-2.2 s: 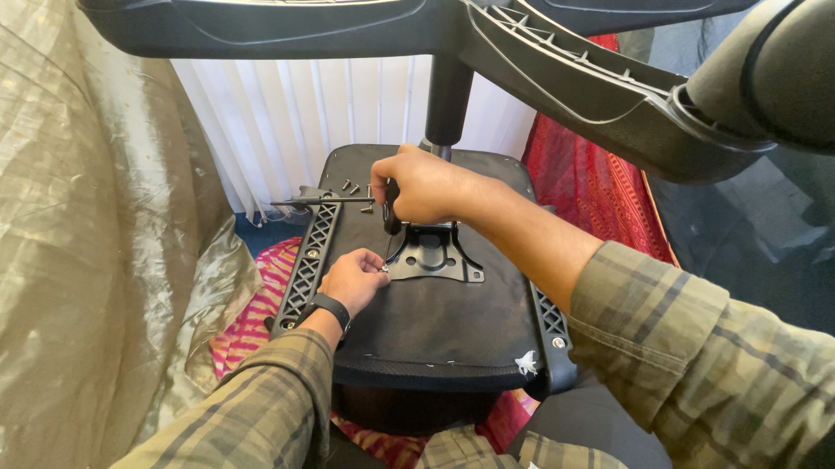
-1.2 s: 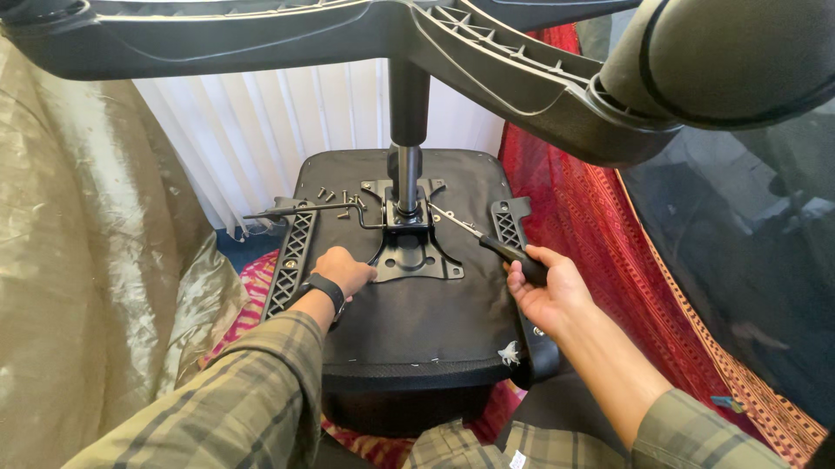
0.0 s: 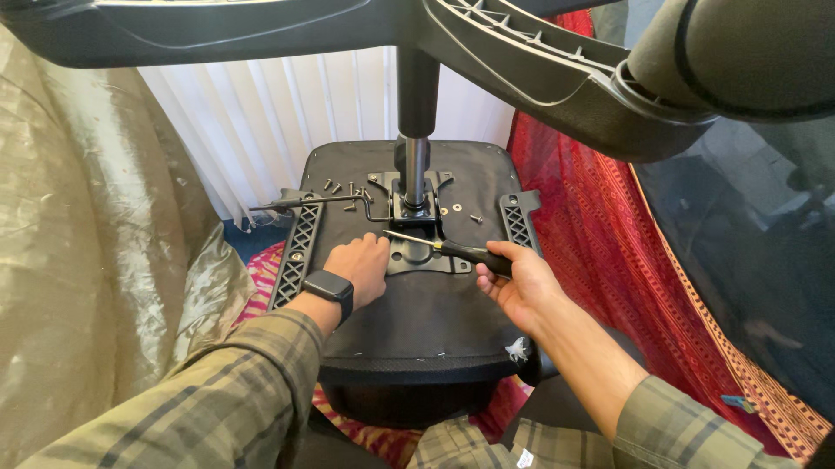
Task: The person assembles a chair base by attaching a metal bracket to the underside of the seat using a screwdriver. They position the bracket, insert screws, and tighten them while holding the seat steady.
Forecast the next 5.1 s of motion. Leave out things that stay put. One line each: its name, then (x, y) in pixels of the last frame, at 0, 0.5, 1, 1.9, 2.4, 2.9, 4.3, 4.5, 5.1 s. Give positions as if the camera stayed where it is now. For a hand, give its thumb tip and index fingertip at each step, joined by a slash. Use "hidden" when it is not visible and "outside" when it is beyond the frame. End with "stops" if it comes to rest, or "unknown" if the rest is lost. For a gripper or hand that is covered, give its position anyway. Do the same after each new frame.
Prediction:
black-handled screwdriver: (454, 249) (450, 254) (448, 253) (451, 259) (453, 259) (453, 259) (457, 262) (468, 258) (503, 256)
left hand: (376, 271)/(375, 257) (388, 260)/(366, 270) (369, 278)/(373, 263) (369, 275)/(373, 263) (364, 271)/(368, 263) (372, 273)/(371, 258) (336, 267)/(341, 261) (347, 262)/(347, 247) (319, 246)/(317, 228)
right hand: (493, 244)/(492, 252) (489, 247)/(487, 256) (489, 247)/(487, 256) (478, 253)/(475, 263) (481, 254)/(478, 263) (480, 254)/(477, 264) (478, 256)/(469, 263) (481, 272)/(462, 268) (484, 284)/(490, 282)

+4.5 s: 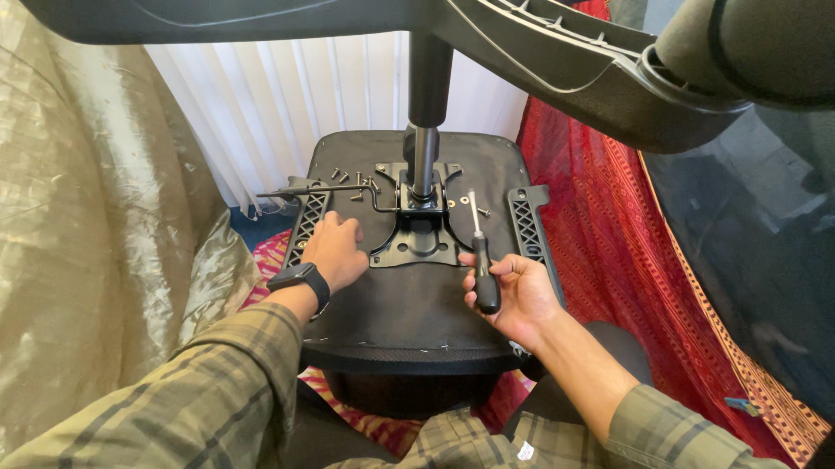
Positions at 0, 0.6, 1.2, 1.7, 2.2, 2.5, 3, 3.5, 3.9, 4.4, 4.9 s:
black-handled screwdriver: (480, 253) (515, 251) (497, 248) (495, 248) (491, 246) (489, 248) (489, 248) (493, 264) (496, 263) (502, 241) (502, 242)
left hand: (357, 253)/(358, 238) (331, 236)/(329, 218) (349, 252)/(345, 233) (389, 248)/(383, 243) (389, 238)/(388, 235) (391, 244)/(388, 236) (385, 249)/(388, 236) (303, 259)/(295, 252) (311, 270)/(295, 253) (318, 273)/(294, 256) (316, 284)/(303, 276)
right hand: (493, 267)/(474, 262) (495, 279)/(501, 277) (479, 280)/(484, 261) (477, 281)/(482, 256) (477, 283)/(477, 257) (476, 283)/(477, 260) (475, 277)/(479, 261) (475, 307)/(506, 268) (481, 300)/(508, 277) (489, 279)/(514, 255) (489, 271)/(522, 239)

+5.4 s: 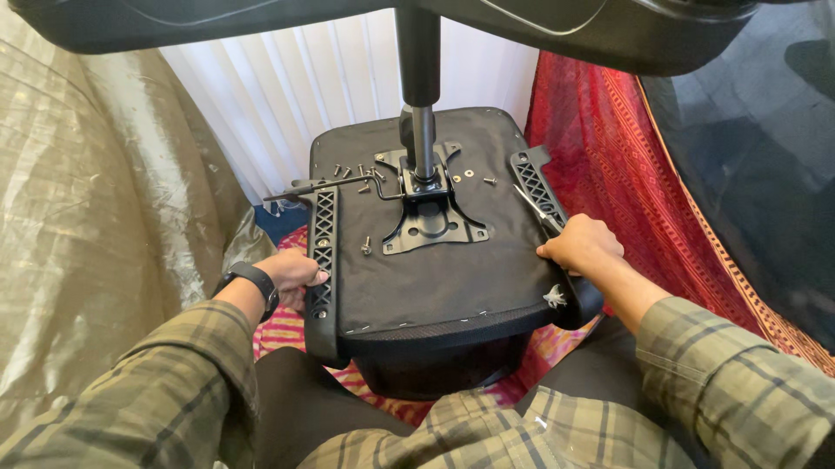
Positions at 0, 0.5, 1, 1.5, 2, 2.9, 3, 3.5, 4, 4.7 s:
black-handled screwdriver: (548, 223) (557, 202) (551, 169) (570, 201) (545, 247) (589, 195) (590, 196) (589, 211) stops
black office chair: (427, 214) (428, 211) (430, 205) (436, 204) (436, 202) (442, 202) (445, 200) (458, 190) (466, 189) (467, 189)
left hand: (325, 275)/(315, 282) (336, 279)/(338, 282) (364, 295)/(358, 304) (371, 297)/(366, 304) (381, 299)/(385, 302) (468, 310)/(470, 305) (477, 309)/(479, 304) (516, 299)/(518, 292) (570, 289)/(566, 307) (352, 210)/(325, 208)
right hand: (539, 254)/(568, 248) (543, 235)/(574, 224) (544, 204)/(567, 188) (565, 230)/(600, 204) (520, 266)/(599, 244) (558, 225)/(588, 225) (559, 224)/(587, 225) (556, 236)/(593, 238) (569, 238)/(606, 226) (560, 234)/(598, 233)

